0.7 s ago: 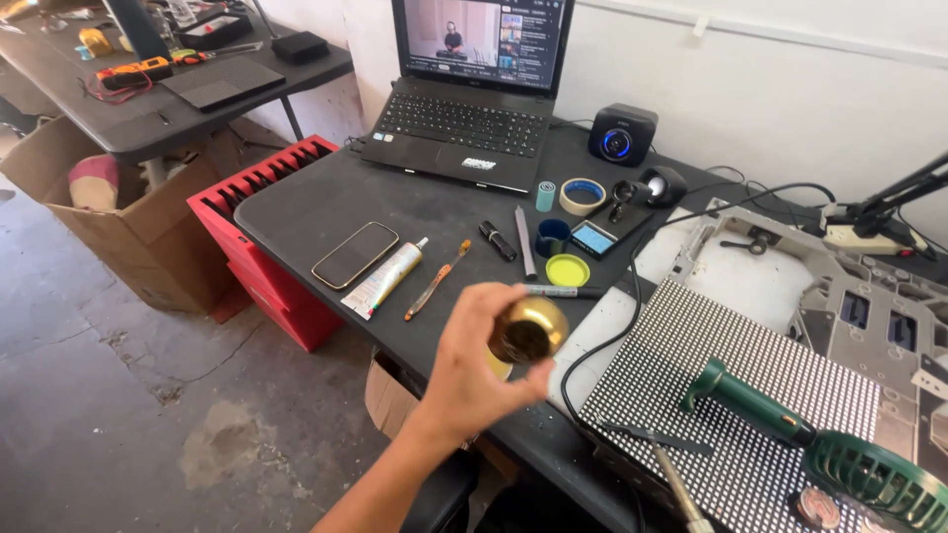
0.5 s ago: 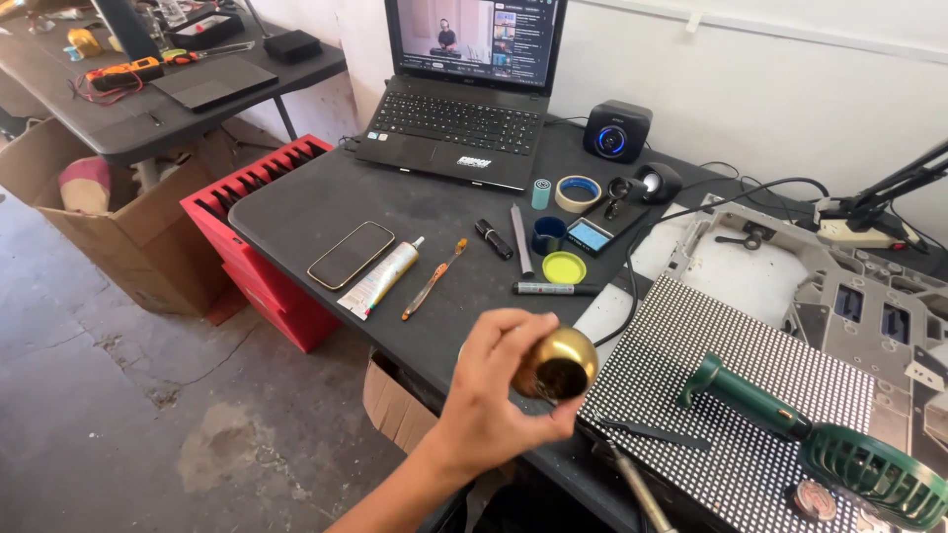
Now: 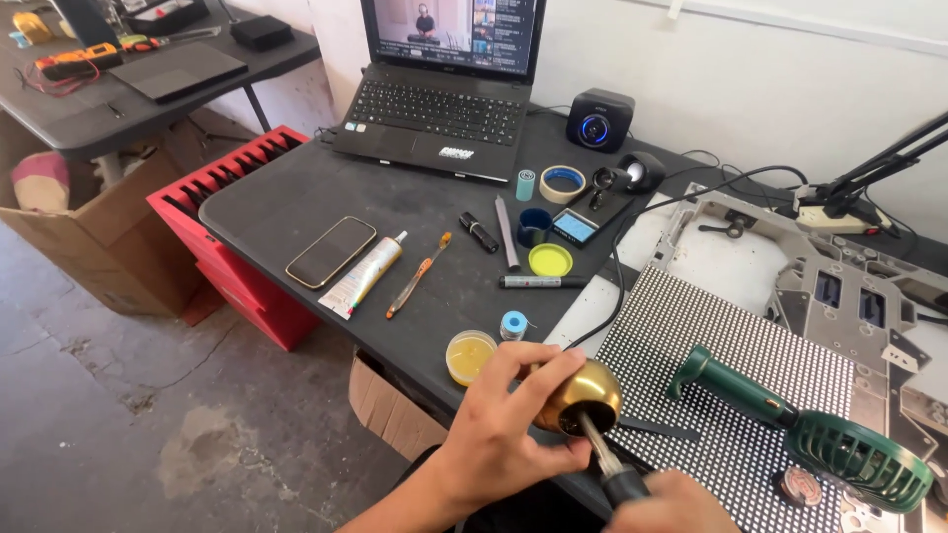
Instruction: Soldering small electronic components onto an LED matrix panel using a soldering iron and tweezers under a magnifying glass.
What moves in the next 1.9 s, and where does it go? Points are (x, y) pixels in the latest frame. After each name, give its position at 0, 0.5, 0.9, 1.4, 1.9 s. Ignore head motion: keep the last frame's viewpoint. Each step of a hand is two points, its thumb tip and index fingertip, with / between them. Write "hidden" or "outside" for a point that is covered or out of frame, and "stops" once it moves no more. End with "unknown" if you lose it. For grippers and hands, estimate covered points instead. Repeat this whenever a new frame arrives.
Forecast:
soldering iron with black handle: (613, 469) (637, 482) (602, 452) (609, 445) (609, 444)
right hand: (603, 524)/(629, 530) (624, 515)/(624, 529) (618, 484)/(616, 512) (612, 515)/(619, 513) (614, 506)/(617, 516)

